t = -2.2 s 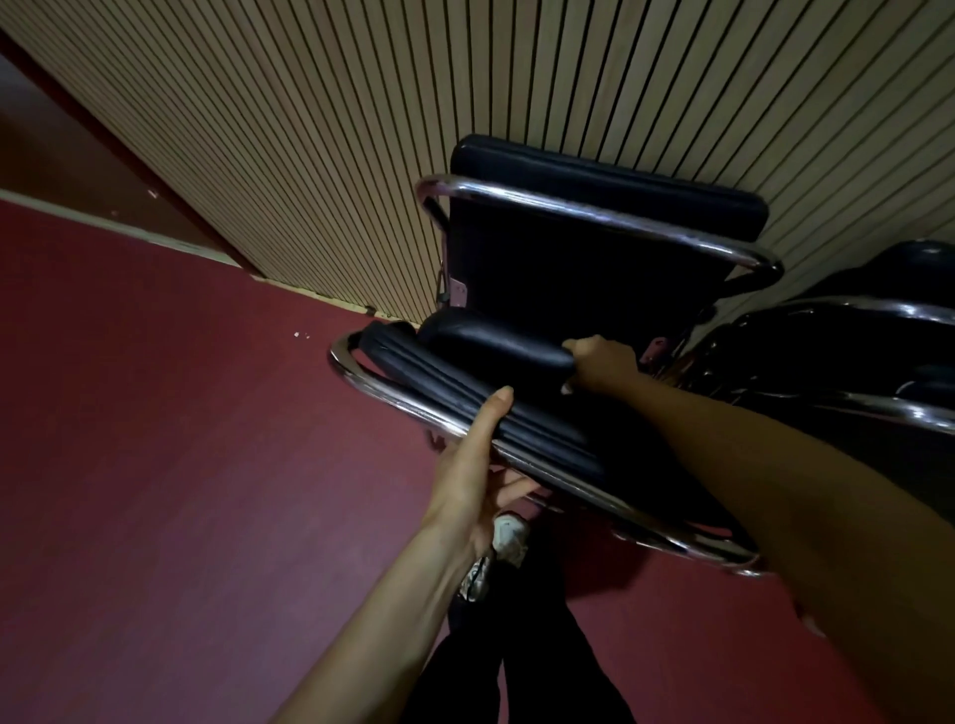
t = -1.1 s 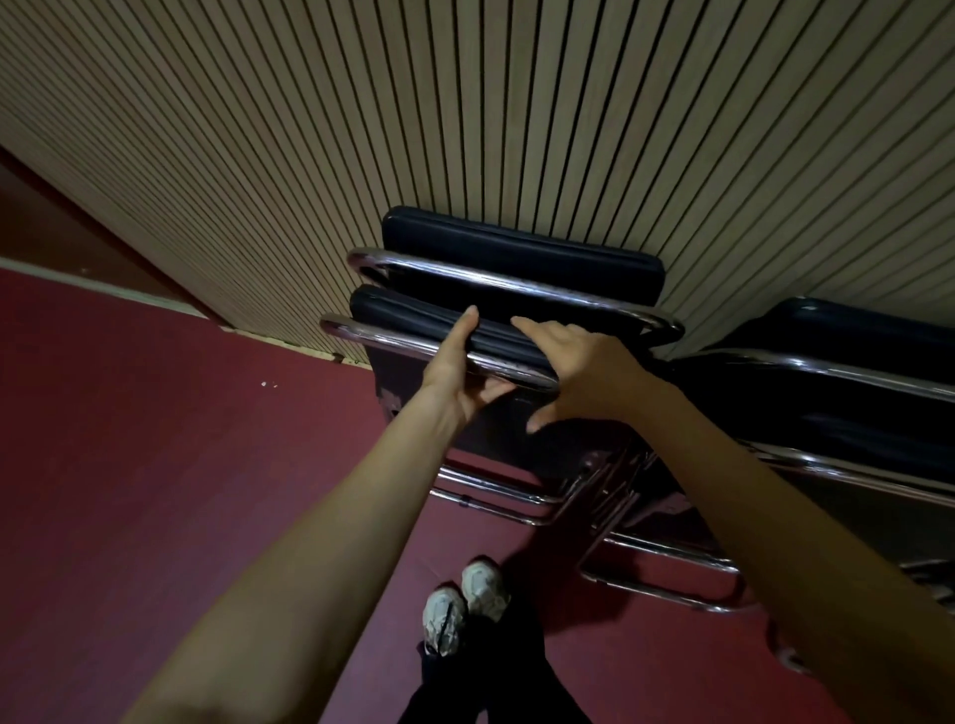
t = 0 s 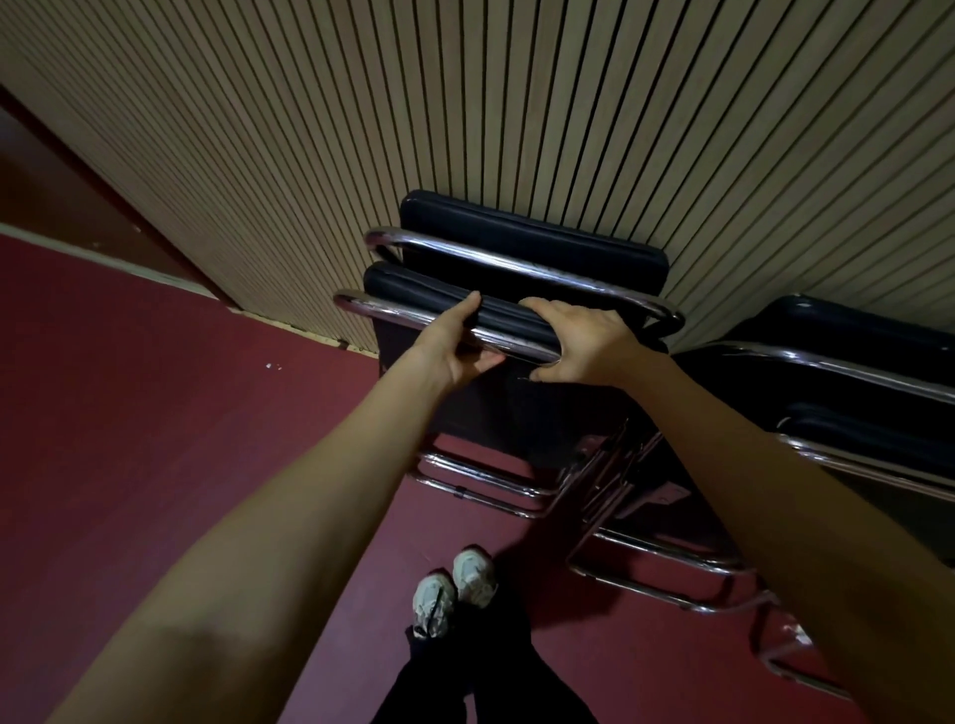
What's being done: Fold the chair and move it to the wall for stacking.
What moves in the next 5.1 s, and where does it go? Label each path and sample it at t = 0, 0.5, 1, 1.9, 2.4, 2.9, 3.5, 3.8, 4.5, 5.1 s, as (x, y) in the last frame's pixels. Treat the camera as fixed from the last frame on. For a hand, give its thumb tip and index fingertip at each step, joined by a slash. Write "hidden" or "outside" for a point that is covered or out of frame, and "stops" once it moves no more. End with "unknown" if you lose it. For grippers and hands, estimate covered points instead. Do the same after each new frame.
black folding chair with chrome frame: (500, 385) (500, 390) (497, 378) (505, 340) stops
left hand: (485, 295)/(493, 311) (445, 311)/(456, 321) (453, 299)/(463, 308) (223, 490)/(243, 466) outside unknown
right hand: (529, 373)/(521, 296) (533, 381)/(518, 305) (536, 361)/(524, 294) (293, 464)/(285, 406) outside unknown

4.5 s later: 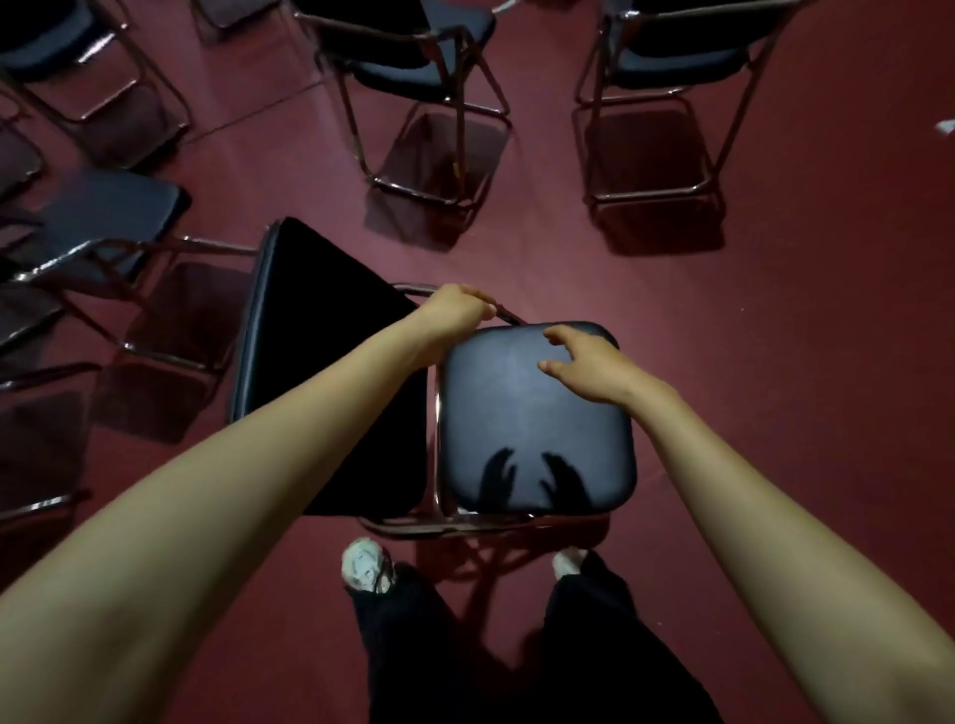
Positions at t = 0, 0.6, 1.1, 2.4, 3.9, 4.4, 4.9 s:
black folding chair with torn corner: (440, 411) (440, 411) (440, 411) (477, 434) (438, 439) (466, 415) (455, 414)
left hand: (488, 309)/(498, 301) (475, 313)/(483, 319) (506, 283)/(517, 290) (635, 399)/(619, 391) (494, 353)/(503, 344) (420, 214)/(432, 216) (394, 239)/(383, 203)
right hand: (542, 360)/(548, 327) (503, 380)/(540, 365) (518, 367)/(560, 375) (636, 436)/(628, 455) (462, 380)/(505, 412) (485, 379)/(537, 415) (490, 383)/(542, 420)

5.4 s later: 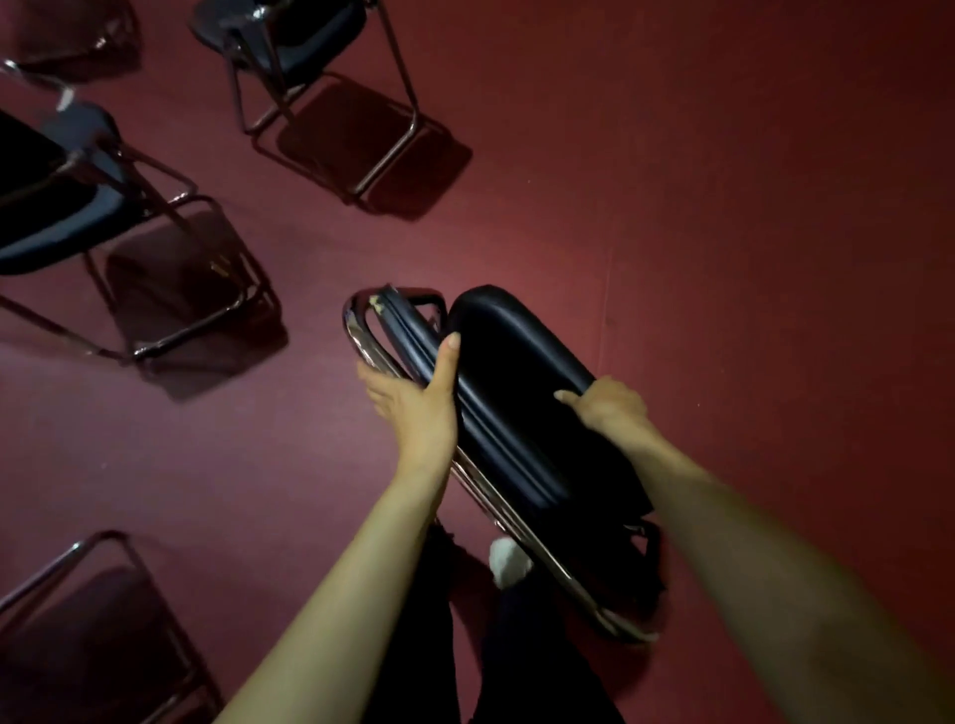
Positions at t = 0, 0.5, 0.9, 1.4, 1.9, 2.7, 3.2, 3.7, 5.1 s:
black folding chair with torn corner: (515, 440) (452, 506) (422, 517) (562, 466) outside outside outside outside outside
left hand: (459, 336)/(368, 353) (434, 439)/(311, 421) (413, 487)/(337, 480) (600, 416)/(520, 396) outside outside outside outside outside
right hand: (557, 392)/(594, 407) (471, 458)/(523, 455) (441, 474)/(492, 461) (577, 438)/(589, 442) outside outside outside outside outside

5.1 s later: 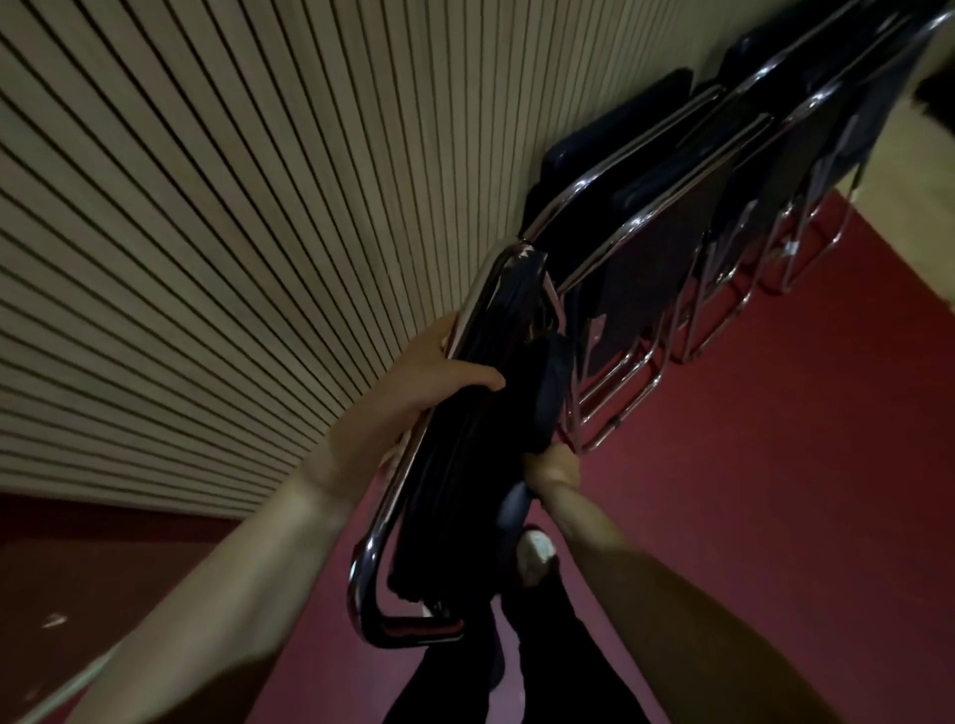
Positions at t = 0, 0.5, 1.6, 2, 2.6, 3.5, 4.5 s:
black folding chair with torn corner: (477, 440) (469, 411) (492, 421) (468, 419) (448, 372) (420, 332) (467, 336)
left hand: (506, 382)/(494, 319) (490, 351)/(482, 306) (434, 414)/(442, 420) (405, 427)/(431, 419) (396, 360)/(414, 366) (335, 279)/(355, 294) (422, 520)/(408, 517)
right hand: (520, 454)/(536, 459) (515, 430)/(521, 440) (443, 396)/(448, 388) (436, 404)/(426, 388) (426, 364)/(414, 358) (449, 273)/(410, 240) (445, 443)/(399, 423)

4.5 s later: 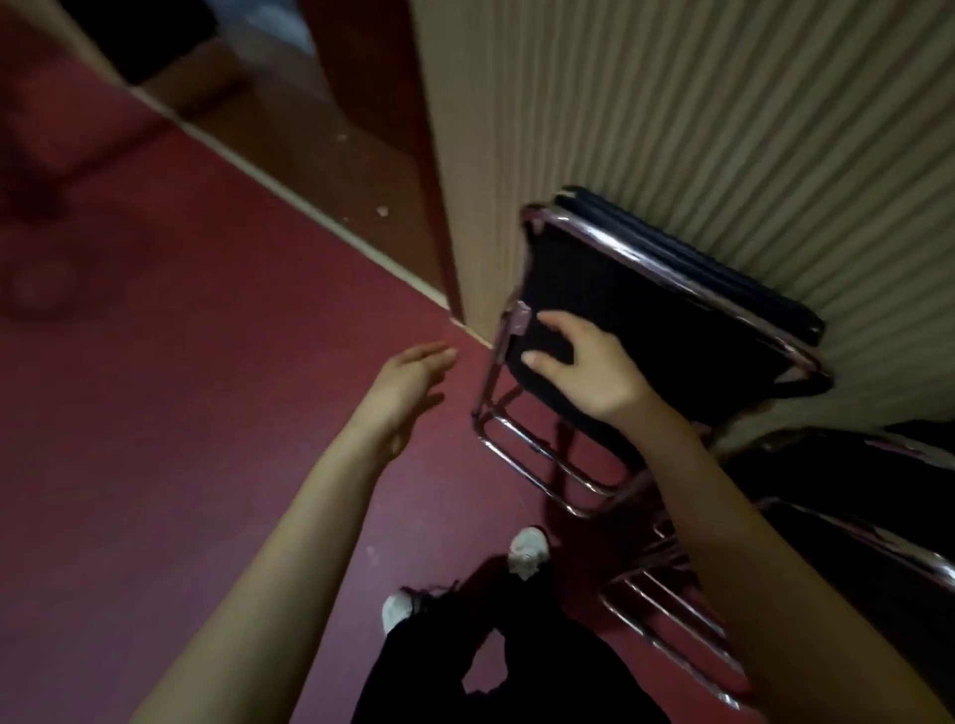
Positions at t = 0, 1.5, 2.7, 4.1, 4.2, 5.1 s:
right hand: (525, 356)/(535, 317) outside unknown

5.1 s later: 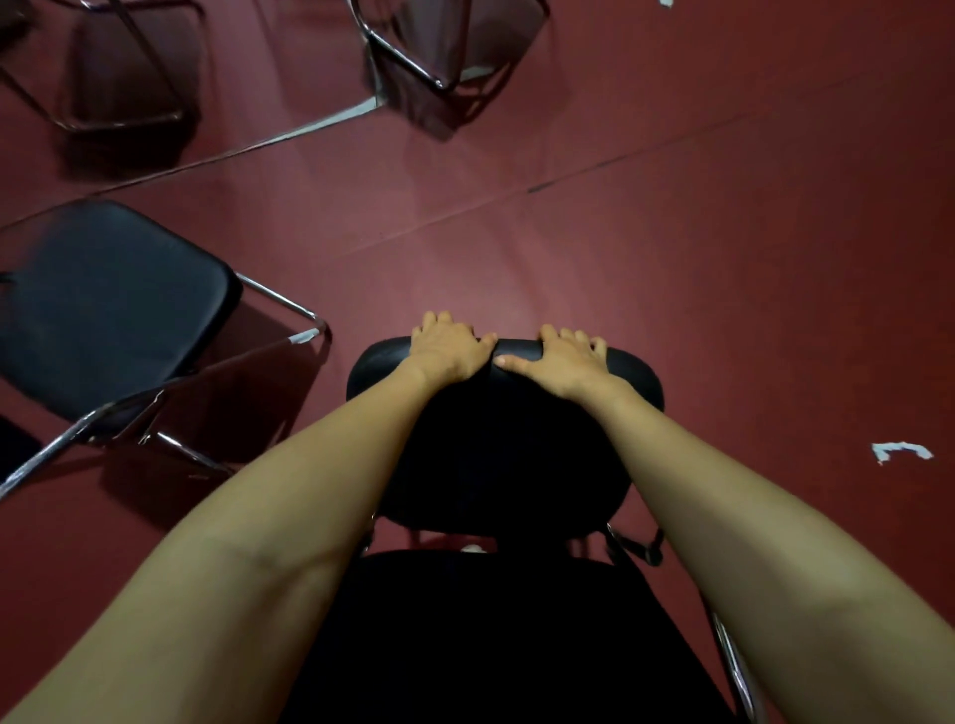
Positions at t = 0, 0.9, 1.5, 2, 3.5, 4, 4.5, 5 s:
black folding chair with chrome frame: (507, 522) (514, 621) (503, 597) (510, 591) outside outside outside outside
left hand: (490, 332)/(461, 335) (467, 495)/(445, 483) (462, 558)/(447, 529) outside/(319, 693) outside unknown
right hand: (496, 359)/(540, 346) (483, 564)/(539, 496) (506, 569)/(524, 504) (505, 574)/(520, 511) outside outside unknown

